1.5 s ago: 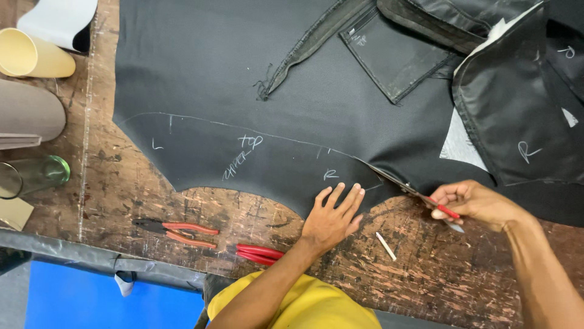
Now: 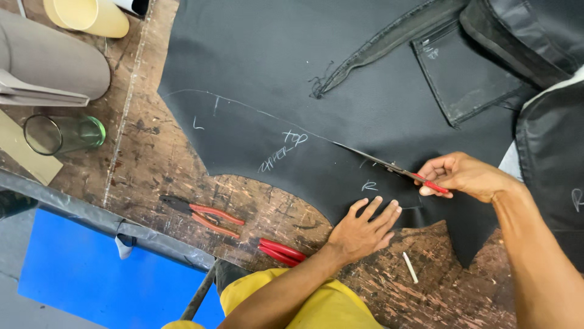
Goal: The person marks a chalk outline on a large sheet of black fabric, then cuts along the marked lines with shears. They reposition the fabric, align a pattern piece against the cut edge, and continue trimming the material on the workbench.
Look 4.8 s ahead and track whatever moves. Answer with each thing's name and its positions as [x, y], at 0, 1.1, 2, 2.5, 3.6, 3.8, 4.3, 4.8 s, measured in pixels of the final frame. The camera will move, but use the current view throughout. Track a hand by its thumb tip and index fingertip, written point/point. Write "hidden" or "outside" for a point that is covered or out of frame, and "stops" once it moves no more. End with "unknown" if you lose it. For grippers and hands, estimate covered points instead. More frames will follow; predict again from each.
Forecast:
red-handled shears: [394, 168] [344, 148] [289, 124] [267, 115] [255, 108] [255, 105] [266, 96] [254, 93]
chalk-marked black cut piece with grey backing: [292, 160] [296, 160] [309, 163] [319, 165] [290, 162] [295, 165] stops
left hand: [392, 234]/[398, 209] [394, 237]/[399, 212] [397, 243]/[406, 218] [404, 244]/[414, 220] [280, 167]/[260, 133] [283, 169]/[264, 135] [287, 171]/[268, 139] [289, 174]/[270, 140]
right hand: [429, 188]/[418, 184] [376, 170]/[373, 167] [329, 147]/[329, 145] [313, 138]/[313, 137] [300, 124]/[304, 123] [298, 119]/[303, 117] [312, 105]/[316, 96] [302, 96]/[301, 90]

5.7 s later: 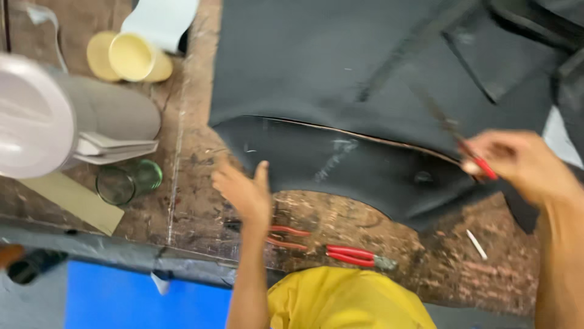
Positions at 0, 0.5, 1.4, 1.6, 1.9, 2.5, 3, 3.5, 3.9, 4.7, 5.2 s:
red-handled shears: [452, 133] [543, 264] [538, 253] [539, 251] [544, 251] [541, 250] [565, 264] stops
chalk-marked black cut piece with grey backing: [338, 164] [377, 160] [376, 162] [380, 163] [369, 159] [360, 161] [342, 172] [348, 180] stops
left hand: [266, 165]/[225, 154] [382, 187]/[383, 169] [409, 176]/[419, 151] [401, 163]/[406, 133] [341, 144]/[317, 126] [328, 153]/[310, 153] [310, 168]/[293, 169] [310, 171]/[288, 172] [312, 172]/[291, 174] stops
right hand: [470, 165]/[468, 155] [517, 270]/[521, 269] [499, 260]/[505, 259] [498, 260]/[505, 261] [503, 261]/[513, 267] [496, 258]/[509, 258] [430, 193]/[437, 184] [403, 164]/[415, 156] [405, 161]/[421, 151] [412, 156]/[423, 144] [413, 153]/[420, 144]

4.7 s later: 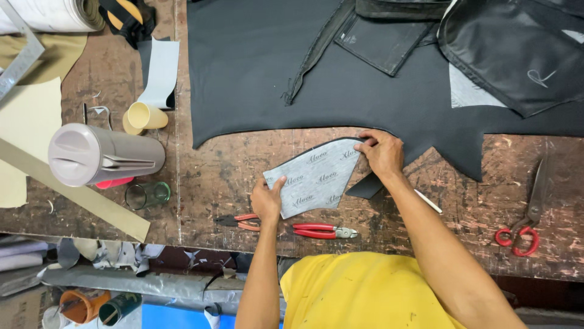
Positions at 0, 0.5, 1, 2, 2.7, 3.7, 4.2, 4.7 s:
left hand: [285, 178]/[271, 184] [285, 177]/[271, 186] [286, 176]/[271, 186] [287, 177]/[272, 188] [287, 177]/[273, 169] [272, 172]/[262, 172] [267, 169]/[266, 168] [260, 163]/[259, 160]
right hand: [355, 145]/[362, 134] [355, 142]/[360, 134] [356, 140]/[362, 132] [357, 141]/[366, 133] [367, 132]/[371, 131] [355, 147]/[364, 136] stops

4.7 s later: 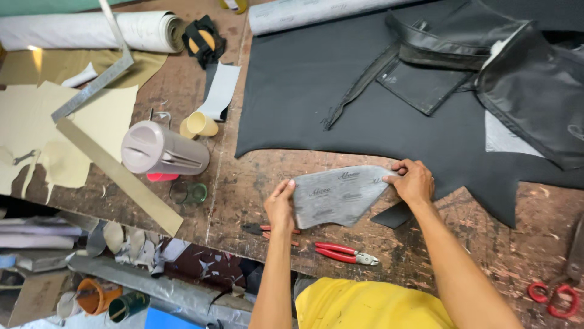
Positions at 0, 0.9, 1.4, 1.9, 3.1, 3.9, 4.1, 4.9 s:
chalk-marked black cut piece with grey backing: [338, 195] [388, 252] [402, 243] [422, 269] [427, 270] [415, 224] [497, 198] outside
small dark thread snips: hidden hidden [485, 280] [482, 301] [560, 316] outside outside outside
left hand: [293, 179]/[292, 177] [388, 234]/[393, 226] [419, 265]/[426, 259] [440, 288]/[443, 278] [440, 289]/[439, 279] [454, 235]/[459, 224] outside [574, 226]/outside
right hand: [384, 178]/[395, 166] outside [497, 281]/[486, 272] [462, 310]/[465, 291] [511, 309]/[502, 295] [556, 304]/[556, 288] outside outside

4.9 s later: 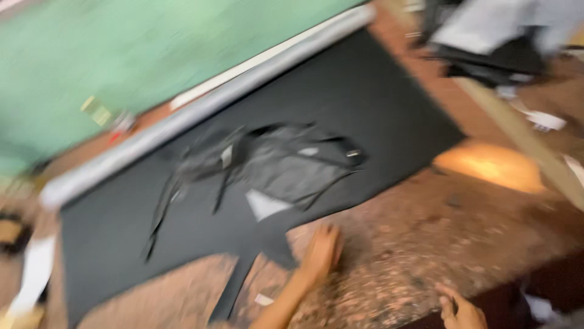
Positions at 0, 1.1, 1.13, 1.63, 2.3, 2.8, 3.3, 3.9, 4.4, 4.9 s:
large black fabric sheet with rolled end: [246, 178] [223, 213] [223, 212] [244, 208] [233, 216] [210, 235] [214, 252] [317, 179] stops
stitched black panel marked R: [292, 175] [292, 175] [292, 175] [292, 175] [292, 175] [292, 175] [292, 175] [292, 175] [299, 213] [324, 219]
small dark thread snips: [453, 304] [384, 245] [385, 244] [385, 246] [385, 257] hidden hidden [395, 266] [422, 244] [532, 193]
left hand: [341, 245]/[339, 227] [242, 314]/[232, 301] [242, 313]/[231, 299] [259, 312]/[257, 310] outside [200, 288]/[181, 269] [215, 317]/[192, 295] [236, 292]/[225, 278] [322, 254]/[321, 232] [339, 229]/[333, 220]
right hand: [437, 294]/[437, 280] [379, 237]/[386, 235] [380, 237]/[387, 235] [380, 241]/[385, 229] [374, 252]/[382, 246] [372, 217]/[376, 203] [390, 234]/[387, 214] [399, 274]/[401, 254] [424, 255]/[425, 238] [520, 194]/[534, 190]

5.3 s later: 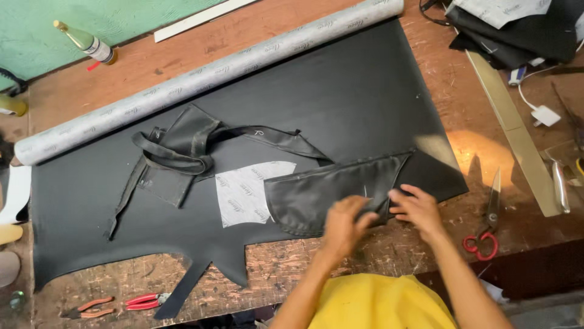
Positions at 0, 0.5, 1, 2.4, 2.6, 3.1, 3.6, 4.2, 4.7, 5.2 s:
stitched black panel marked R: [333, 194] [359, 197] [379, 205] [413, 218] [417, 215] [403, 194] [354, 190] [360, 187] [366, 182] [365, 182]
folded grey printed fabric piece: [246, 194] [246, 194] [251, 189] [382, 103] stops
black strap and pocket piece with eyelet: [181, 154] [181, 154] [181, 154] [196, 157] [186, 162] stops
left hand: [366, 211]/[359, 196] [298, 216]/[275, 205] [258, 204]/[253, 197] [216, 189]/[207, 188] [303, 214]/[288, 211] [326, 203]/[319, 195] [291, 200]/[281, 190] [298, 194]/[288, 185] stops
right hand: [399, 192]/[401, 184] [388, 198]/[407, 183] [427, 193]/[442, 183] [459, 208]/[479, 194] [456, 187]/[456, 192] [456, 199]/[479, 174] [398, 195]/[413, 175] [409, 188]/[420, 175] [415, 182]/[427, 171] [413, 182]/[427, 170]

